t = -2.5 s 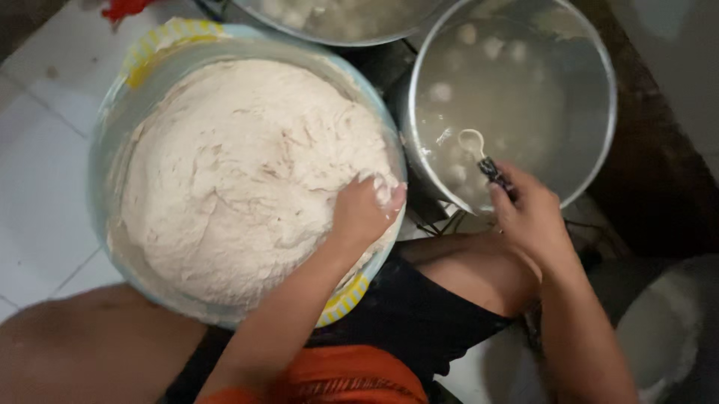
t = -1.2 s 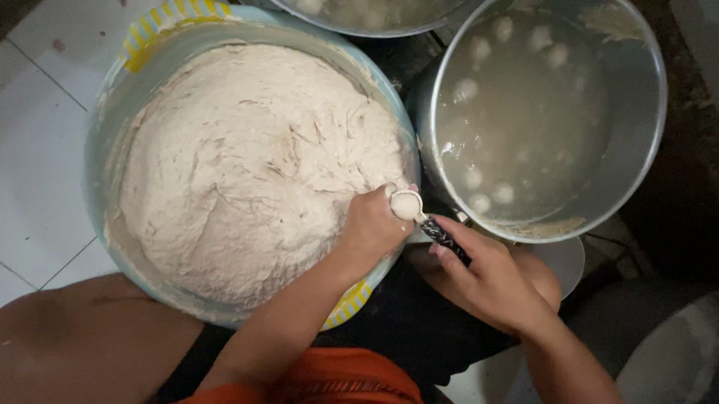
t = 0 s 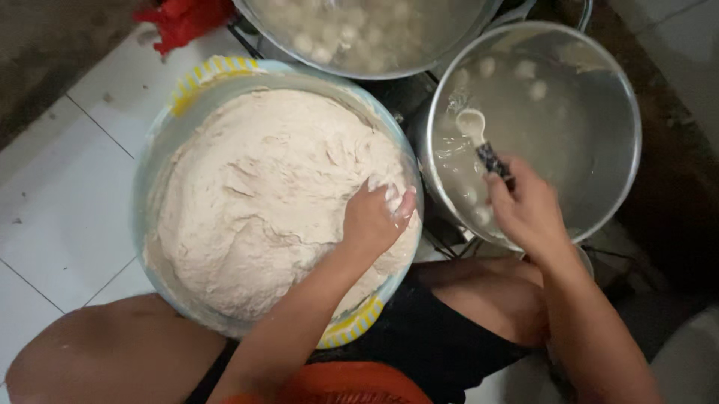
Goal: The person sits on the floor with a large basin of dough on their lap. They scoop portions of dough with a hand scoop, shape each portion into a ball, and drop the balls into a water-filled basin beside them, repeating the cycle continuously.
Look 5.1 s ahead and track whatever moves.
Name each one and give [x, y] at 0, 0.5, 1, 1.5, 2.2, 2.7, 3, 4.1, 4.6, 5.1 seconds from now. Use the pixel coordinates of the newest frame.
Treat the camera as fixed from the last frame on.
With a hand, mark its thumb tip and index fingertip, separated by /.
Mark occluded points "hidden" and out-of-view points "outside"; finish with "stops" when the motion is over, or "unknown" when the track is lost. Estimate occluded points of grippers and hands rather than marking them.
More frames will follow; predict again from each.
small white scoop with black handle: [485, 151] [432, 232] [484, 188] [435, 236] [436, 238] [493, 205] [469, 225] [508, 156] [509, 198] [452, 233]
small dough ball: [392, 199] [407, 208] hidden hidden hidden hidden hidden hidden hidden hidden
small dough ball: hidden hidden [393, 210] [410, 214] hidden hidden hidden hidden hidden hidden
small dough ball: hidden hidden hidden hidden [405, 223] [471, 183] hidden hidden hidden hidden
left hand: [412, 192]/[395, 196] [417, 211]/[402, 210] [413, 204]/[394, 208] [414, 221]/[401, 206] [417, 222]/[408, 213] [418, 230]/[389, 216] [415, 223]/[400, 216] [382, 304]/[356, 280] [409, 212]/[381, 171] [421, 220]/[407, 214]
right hand: [494, 181]/[495, 165] [450, 258]/[438, 228] [494, 216]/[494, 191] [454, 259]/[436, 230] [449, 264]/[444, 228] [501, 230]/[503, 196] [483, 251]/[480, 224] [515, 186]/[521, 155] [523, 231]/[521, 198] [468, 256]/[456, 240]

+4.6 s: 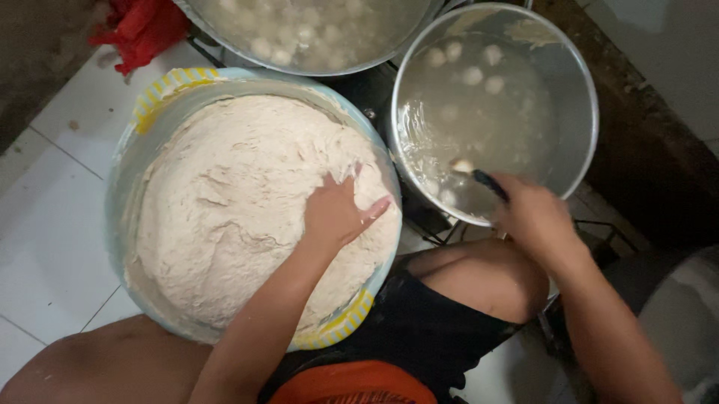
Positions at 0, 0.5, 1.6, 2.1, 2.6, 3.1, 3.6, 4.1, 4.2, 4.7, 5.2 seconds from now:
small white scoop with black handle: [481, 176] [431, 217] [442, 214] [445, 215] [436, 220] [441, 219] [437, 220] [429, 204] [446, 176] [493, 139] [416, 214]
small dough ball: hidden hidden [382, 215] [425, 190] hidden hidden hidden hidden hidden hidden hidden
small dough ball: hidden hidden hidden hidden [383, 217] [421, 196] hidden hidden hidden hidden hidden
small dough ball: hidden hidden hidden hidden hidden hidden [383, 219] [410, 181] [433, 148] [461, 119] hidden
left hand: [387, 203]/[356, 166] [399, 208]/[385, 204] [399, 205]/[384, 208] [401, 217]/[373, 200] [402, 210]/[387, 208] [403, 215]/[374, 203] [400, 212]/[384, 206] [384, 205]/[348, 167] [378, 196]/[341, 170] [388, 185]/[373, 187] [401, 202]/[391, 195]
right hand: [498, 206]/[492, 175] [449, 237]/[436, 223] [454, 236]/[448, 208] [455, 238]/[447, 205] [451, 247]/[443, 218] [453, 245]/[443, 212] [449, 245]/[440, 211] [445, 223]/[430, 200] [461, 196]/[448, 176] [495, 162]/[502, 142] [429, 232]/[421, 204]

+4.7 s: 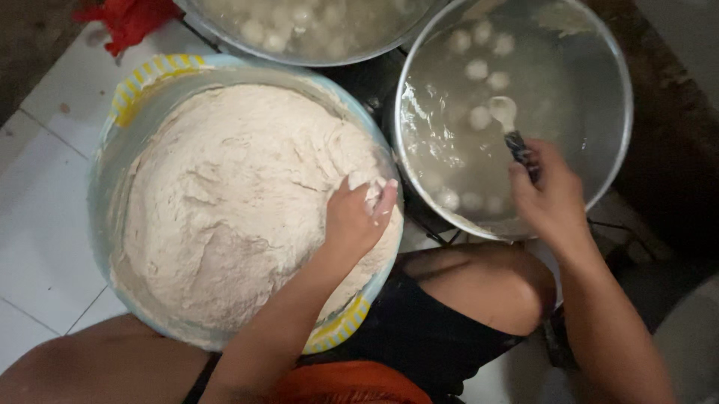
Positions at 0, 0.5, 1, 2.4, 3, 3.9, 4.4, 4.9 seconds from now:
small white scoop with black handle: [515, 140] [424, 224] [493, 174] [425, 237] [483, 146] [496, 144] [504, 192] [416, 246]
small dough ball: hidden [398, 203] [460, 158] hidden hidden hidden hidden hidden
small dough ball: hidden hidden hidden [397, 218] [464, 126] hidden hidden hidden
small dough ball: hidden hidden hidden hidden hidden hidden [372, 214] [393, 220]
left hand: [395, 188]/[379, 188] [409, 206]/[398, 198] [407, 203]/[386, 195] [408, 218]/[396, 208] [377, 278]/[337, 232] [385, 203]/[341, 160] [393, 206]/[378, 208] [403, 224]/[390, 215]
right hand: [516, 167]/[525, 143] [437, 244]/[430, 213] [501, 199]/[504, 172] [436, 263]/[428, 225] [488, 172]/[488, 135] [511, 175]/[506, 146] [507, 223]/[507, 198] [430, 269]/[419, 236]

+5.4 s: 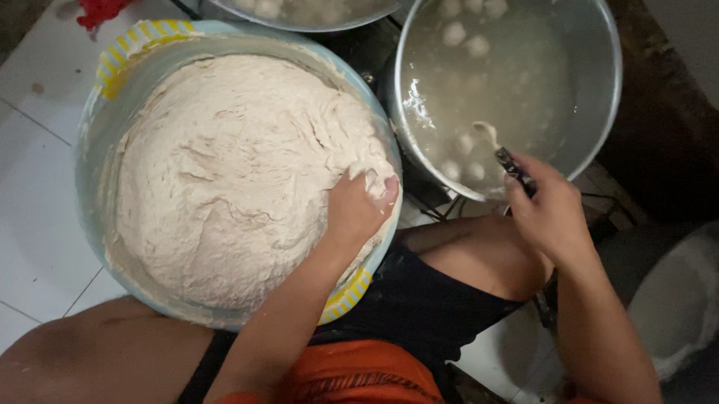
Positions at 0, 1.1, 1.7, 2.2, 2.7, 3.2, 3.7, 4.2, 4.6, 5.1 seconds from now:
small white scoop with black handle: [503, 157] [482, 176] [425, 196] [492, 120] [457, 184] [447, 188] [440, 193] [455, 187] [472, 183] [419, 211]
small dough ball: hidden [380, 194] [403, 171] hidden hidden hidden hidden hidden hidden hidden
small dough ball: hidden hidden hidden hidden [384, 187] [427, 160] hidden hidden hidden hidden
small dough ball: hidden hidden hidden hidden hidden hidden [381, 188] [437, 158] hidden hidden
small dough ball: hidden hidden hidden hidden hidden hidden hidden hidden [378, 192] [394, 188]
left hand: [397, 178]/[381, 176] [400, 184]/[384, 186] [389, 176]/[357, 160] [379, 184]/[334, 155] [405, 179]/[386, 183] [396, 188]/[370, 168] [400, 180]/[381, 181] [401, 193]/[366, 173] [401, 182]/[383, 181] [401, 203]/[382, 181]
right hand: [507, 183]/[509, 154] [486, 201]/[485, 170] [441, 215]/[427, 190] [506, 152]/[509, 122] [474, 203]/[464, 183] [464, 213]/[452, 184] [456, 214]/[447, 183] [466, 216]/[458, 183] [482, 207]/[474, 177] [433, 230]/[417, 209]

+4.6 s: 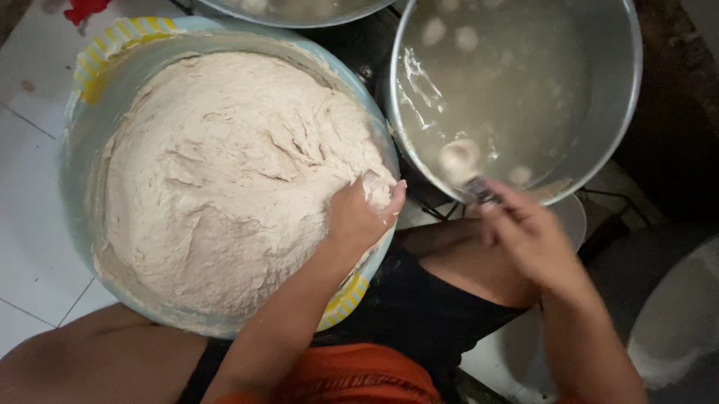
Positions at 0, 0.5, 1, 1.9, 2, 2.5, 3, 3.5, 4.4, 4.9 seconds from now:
small white scoop with black handle: [477, 186] [420, 216] [485, 115] [421, 206] [417, 212] [506, 149] [419, 210] [522, 108] [525, 105] [475, 149]
small dough ball: [379, 195] [395, 191] hidden hidden hidden hidden hidden hidden hidden hidden
small dough ball: hidden hidden hidden hidden hidden [375, 188] [395, 186] hidden hidden hidden
left hand: [402, 184]/[384, 183] [402, 206]/[383, 182] [380, 195]/[343, 165] [402, 193]/[387, 184] [403, 193]/[389, 183] [398, 182]/[375, 173] [402, 193]/[388, 180] [335, 186]/[328, 181] [322, 37]/[257, 27] [393, 175]/[374, 180]
right hand: [488, 211]/[480, 180] [435, 237]/[418, 213] [496, 141]/[502, 107] [435, 232]/[426, 202] [433, 235]/[421, 208] [511, 177]/[512, 147] [433, 236]/[420, 204] [524, 133]/[527, 103] [525, 138]/[531, 112] [480, 181]/[480, 157]

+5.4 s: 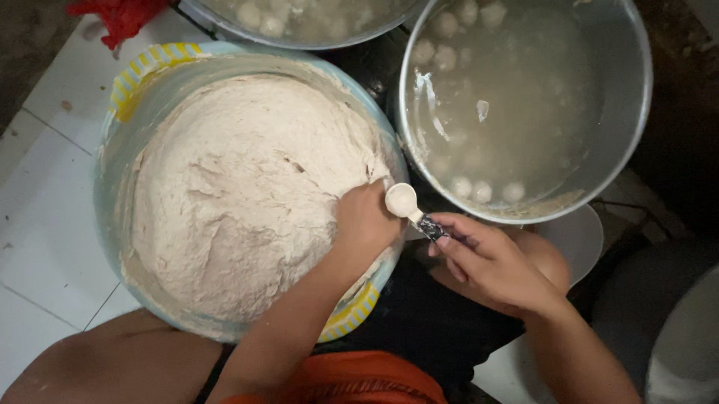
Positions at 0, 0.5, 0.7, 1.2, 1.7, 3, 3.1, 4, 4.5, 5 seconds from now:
small white scoop with black handle: [425, 223] [494, 187] [437, 218] [450, 201] [508, 130] [472, 198] [443, 211] [471, 203] [428, 223] [506, 123]
small dough ball: hidden [385, 202] [395, 207] [430, 172] hidden hidden hidden hidden hidden hidden
small dough ball: hidden hidden hidden hidden hidden hidden hidden [388, 205] [402, 199] hidden
left hand: [405, 211]/[389, 198] [410, 193]/[390, 200] [414, 209]/[394, 202] [387, 205]/[345, 162] [401, 205]/[367, 181] [411, 192]/[389, 194] [416, 199]/[396, 193] [408, 197]/[385, 188] [400, 223]/[372, 194] [399, 201]/[353, 162]
right hand: [442, 244]/[425, 218] [494, 214]/[492, 185] [445, 239]/[438, 204] [467, 221]/[452, 195] [524, 161]/[528, 133] [483, 221]/[478, 190] [458, 231]/[451, 197] [480, 231]/[476, 198] [443, 246]/[429, 217] [518, 152]/[520, 122]

